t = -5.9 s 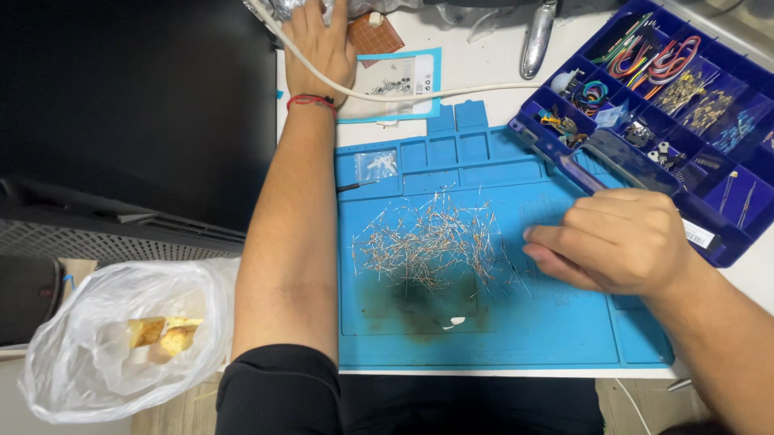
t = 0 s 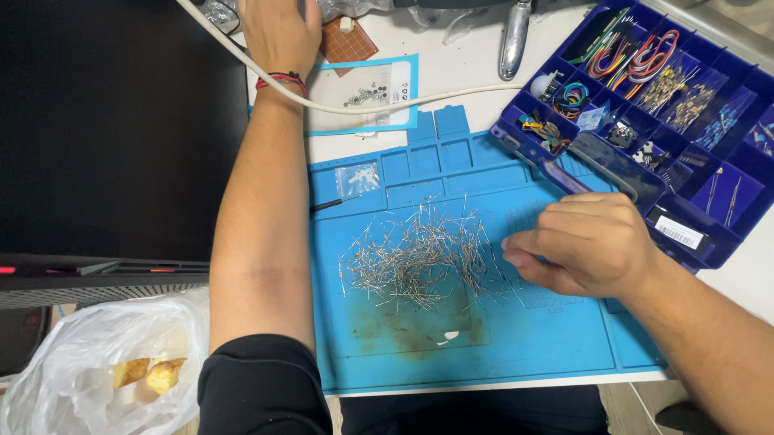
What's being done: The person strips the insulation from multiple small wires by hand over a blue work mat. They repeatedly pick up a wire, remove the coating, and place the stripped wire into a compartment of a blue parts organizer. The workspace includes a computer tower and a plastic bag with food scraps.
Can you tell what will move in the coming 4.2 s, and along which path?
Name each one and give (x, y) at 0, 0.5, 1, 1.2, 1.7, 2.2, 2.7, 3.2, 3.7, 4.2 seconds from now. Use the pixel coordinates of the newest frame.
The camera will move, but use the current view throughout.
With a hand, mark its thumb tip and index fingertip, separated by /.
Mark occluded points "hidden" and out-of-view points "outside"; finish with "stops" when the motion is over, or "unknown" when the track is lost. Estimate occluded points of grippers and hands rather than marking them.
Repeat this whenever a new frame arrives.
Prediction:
thin silver wire: hidden hidden hidden hidden hidden hidden (474, 183) (453, 212) (456, 219) (458, 220)
right hand: (509, 253)/(510, 246) (509, 253)/(509, 245) (506, 254)/(512, 247) (487, 252)/(487, 236) (458, 260)/(442, 220) (461, 246)/(457, 227) (474, 190)/(467, 181) (463, 219)/(455, 211) (461, 220)/(458, 213) (460, 222)/(464, 218)

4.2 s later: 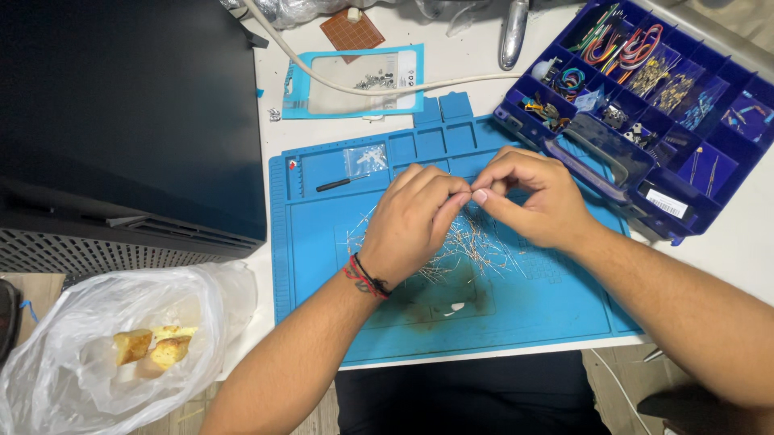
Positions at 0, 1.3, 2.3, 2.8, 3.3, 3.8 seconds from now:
left hand: (465, 195)/(468, 191) (457, 185)/(468, 181) (450, 181)/(460, 174) (448, 181)/(459, 175) (449, 199)/(453, 192) (461, 214)/(460, 205)
right hand: (473, 194)/(477, 190) (467, 207)/(473, 141) (717, 81)/outside (693, 122)/(754, 53) (597, 145)/(612, 121) (487, 196)/(492, 192)

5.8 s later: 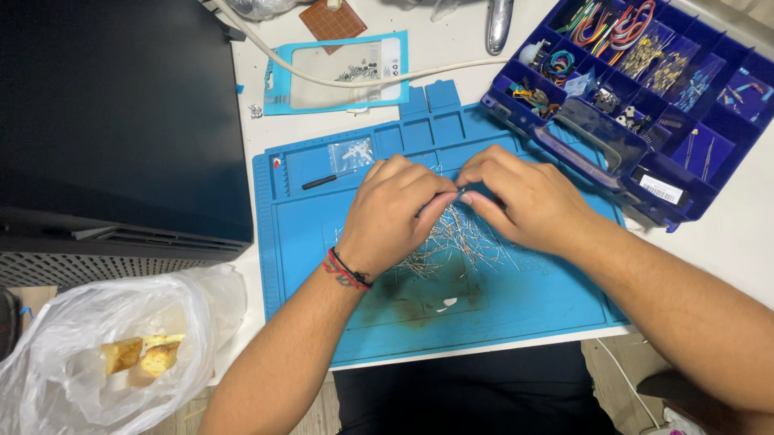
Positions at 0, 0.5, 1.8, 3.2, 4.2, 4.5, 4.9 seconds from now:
thin silver wire: (461, 191) (464, 195) (466, 193) (468, 207) (471, 205) stops
left hand: (452, 196)/(453, 192) (457, 197)/(457, 192) (457, 196)/(458, 193) (469, 206)/(460, 203) (469, 208)/(467, 202) (471, 209)/(472, 202) (469, 214)/(470, 207)
right hand: (465, 195)/(468, 188) (471, 193)/(472, 191) (470, 189)/(469, 189) (478, 195)/(479, 200) stops

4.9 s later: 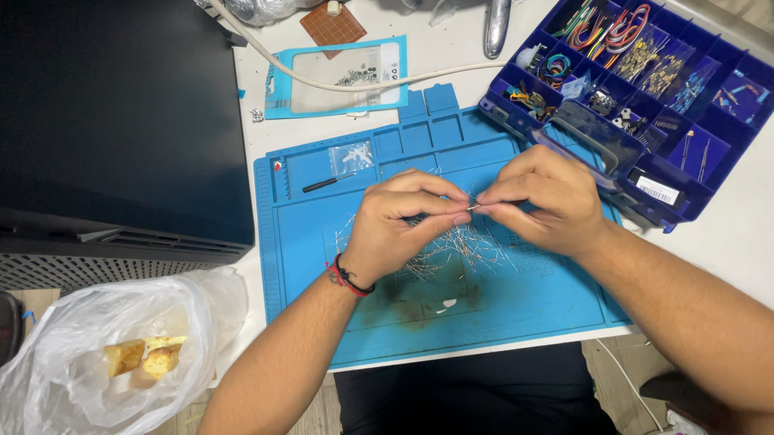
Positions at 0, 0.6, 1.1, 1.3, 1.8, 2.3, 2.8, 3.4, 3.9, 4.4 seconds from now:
thin silver wire: (473, 208) (455, 230) hidden hidden hidden hidden hidden hidden hidden (462, 180)
left hand: (468, 216)/(468, 209) (451, 230)/(440, 243) (447, 261)/(445, 252) (448, 266)/(450, 257) (453, 270)/(452, 258) (451, 266)/(453, 252) (454, 263)/(452, 252) (451, 258)/(453, 245) (446, 199)/(446, 195) (447, 188)/(448, 176)
right hand: (476, 199)/(480, 199) (485, 162)/(482, 156) (371, 48)/outside (361, 33)/outside (321, 9)/outside (322, 12)/outside (322, 4)/outside unknown

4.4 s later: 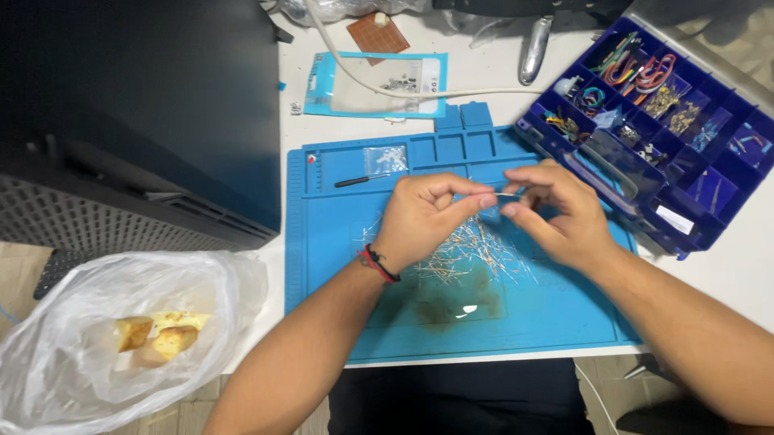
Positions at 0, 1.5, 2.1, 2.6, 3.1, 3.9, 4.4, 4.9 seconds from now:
thin silver wire: hidden hidden hidden hidden hidden (530, 186) (541, 188) (519, 208)
left hand: (488, 200)/(490, 189) (483, 197)/(480, 193) (487, 204)/(485, 198) (481, 227)/(473, 231) (492, 229)/(484, 223) (505, 222)/(494, 242) (503, 216)/(510, 221) (477, 187)/(495, 189)
right hand: (507, 208)/(509, 177) outside (771, 83)/(750, 170) (521, 233)/(531, 219) (527, 219)/(536, 218) (543, 193)/(543, 182) (545, 188)/(552, 177) (528, 211)/(539, 195)

